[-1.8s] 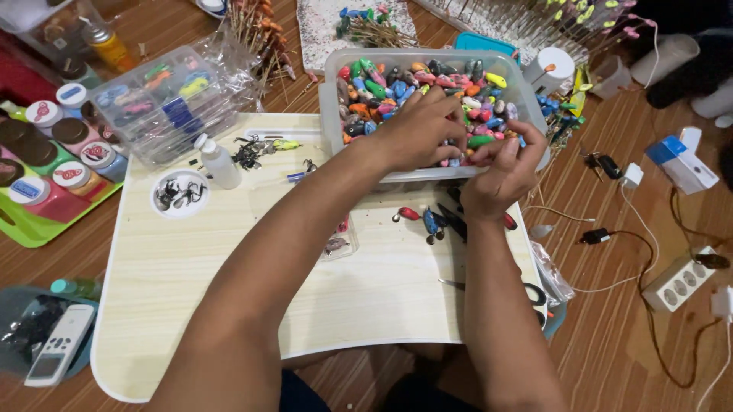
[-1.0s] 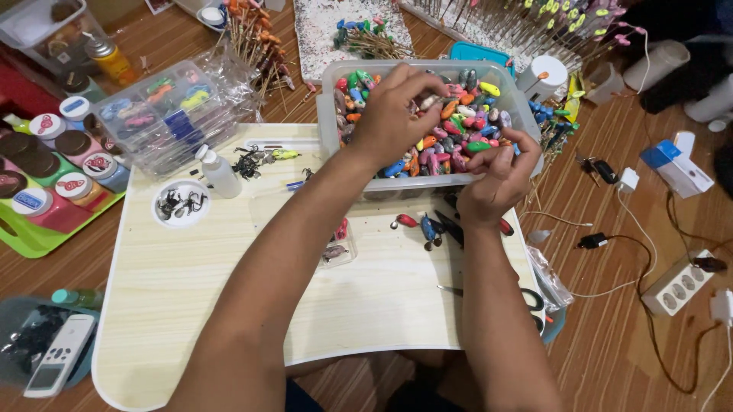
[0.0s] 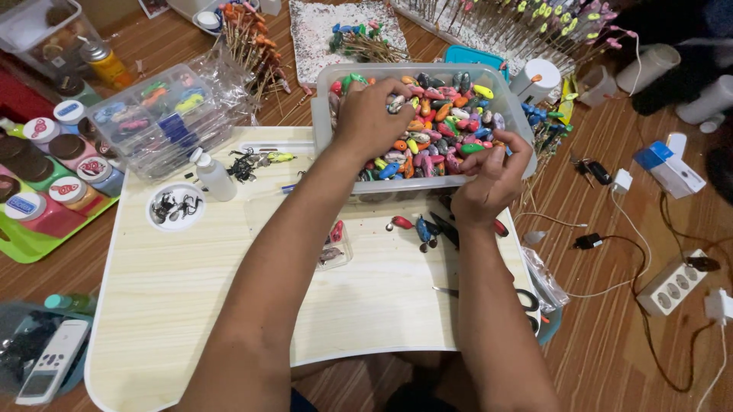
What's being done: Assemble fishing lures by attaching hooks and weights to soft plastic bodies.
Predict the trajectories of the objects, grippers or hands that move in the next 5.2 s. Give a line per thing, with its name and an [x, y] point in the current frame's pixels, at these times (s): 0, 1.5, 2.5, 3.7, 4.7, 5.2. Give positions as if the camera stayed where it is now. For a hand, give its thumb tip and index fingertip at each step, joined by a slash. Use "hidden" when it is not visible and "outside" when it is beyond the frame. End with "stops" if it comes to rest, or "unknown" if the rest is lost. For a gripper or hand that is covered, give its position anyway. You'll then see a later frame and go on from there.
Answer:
white patterned lure body: [395, 104] [402, 157] [307, 197] [316, 213] [326, 214] [324, 208]
left hand: [411, 111]/[407, 99] [407, 174]/[408, 140] [304, 208]/[308, 182] [318, 230]/[311, 206] [315, 228]/[316, 208] [317, 224]/[317, 204]
right hand: [502, 148]/[496, 133] [486, 141]/[491, 126] [357, 189]/[365, 166] [320, 221]/[321, 215] [327, 217]/[332, 199] [329, 212]/[322, 194]

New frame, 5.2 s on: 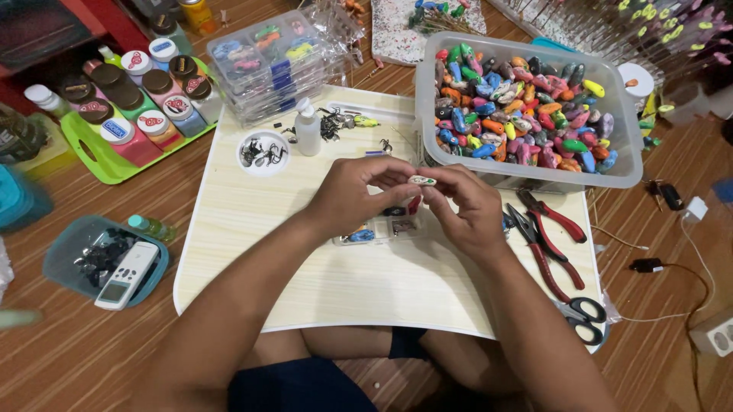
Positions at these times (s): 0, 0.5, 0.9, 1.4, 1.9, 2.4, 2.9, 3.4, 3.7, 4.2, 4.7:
white patterned lure body: [421, 181] [426, 187] [438, 199] [432, 194] [423, 184] [422, 183] [397, 214] [385, 234] stops
left hand: [414, 195]/[414, 177] [418, 194]/[422, 182] [426, 210]/[433, 202] [423, 203]/[425, 197] [421, 194]/[427, 172] [418, 192]/[423, 170] [393, 161]/[396, 141] [387, 168]/[390, 154] [385, 169]/[388, 157] [385, 168]/[387, 160] [379, 162]/[388, 157]
right hand: [425, 187]/[422, 167] [428, 191]/[427, 179] [436, 202]/[438, 199] [435, 201]/[433, 191] [428, 192]/[428, 169] [428, 191]/[430, 170] [406, 214]/[402, 202] [392, 241]/[385, 232] [389, 242]/[387, 233] [384, 234]/[382, 230] [468, 173]/[475, 169]

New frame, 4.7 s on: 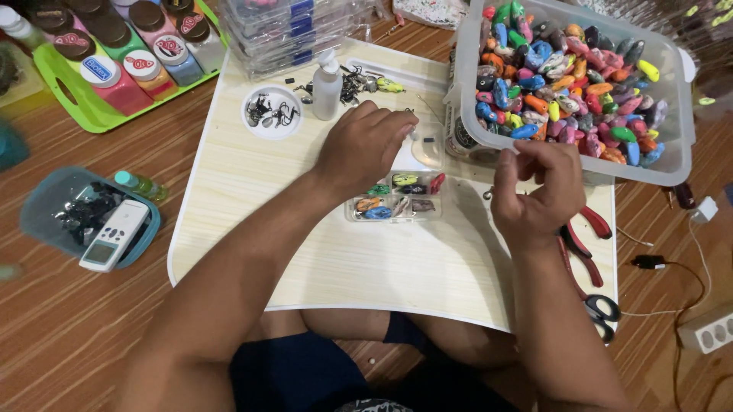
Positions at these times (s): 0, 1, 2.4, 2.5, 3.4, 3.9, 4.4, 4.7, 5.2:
large clear plastic tub of colorful lure bodies: [573, 89] [573, 89] [573, 89] [573, 89] [581, 92] [576, 97] [584, 99] [583, 103] [585, 104]
left hand: [407, 126]/[416, 121] [396, 132]/[414, 112] [390, 126]/[407, 109] [390, 127]/[409, 109] [409, 118]/[418, 112] [406, 122]/[416, 114] [405, 119]/[413, 111] [403, 118]/[412, 109] [419, 104]/[428, 95]
right hand: [506, 147]/[516, 143] [594, 132]/[605, 123] [584, 132]/[595, 125] [583, 130]/[596, 125] [571, 120]/[589, 109] [562, 124]/[584, 109] [566, 132]/[582, 120] [559, 144]/[571, 133] [549, 154]/[559, 144]

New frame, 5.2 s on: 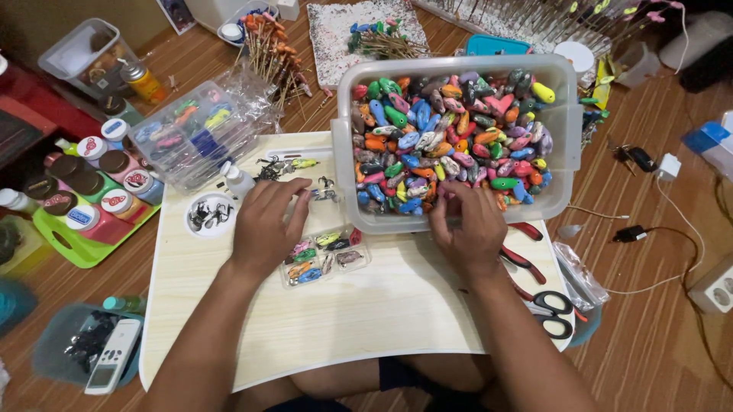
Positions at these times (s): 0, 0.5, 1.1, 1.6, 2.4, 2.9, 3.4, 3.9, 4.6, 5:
large clear plastic tub of colorful lure bodies: [456, 142] [459, 145] [459, 146] [457, 143] [447, 148] [437, 140] [410, 149] stops
gray-blue lure body: hidden hidden hidden hidden [344, 193] [277, 204] [305, 233] [340, 259] stops
left hand: [307, 191]/[311, 182] [416, 161]/[422, 140] [441, 124]/[430, 91] [433, 122]/[448, 94] [349, 206]/[336, 181] [281, 221]/[271, 203] [304, 249]/[287, 205] [324, 273]/[320, 224] [329, 276]/[330, 244] [327, 267]/[328, 259]
right hand: [441, 194]/[443, 185] [440, 202]/[442, 195] [439, 200]/[442, 192] [440, 200]/[443, 192] [436, 195]/[439, 186] [445, 179]/[446, 171] [405, 192]/[420, 174] [345, 260]/[350, 256] stops

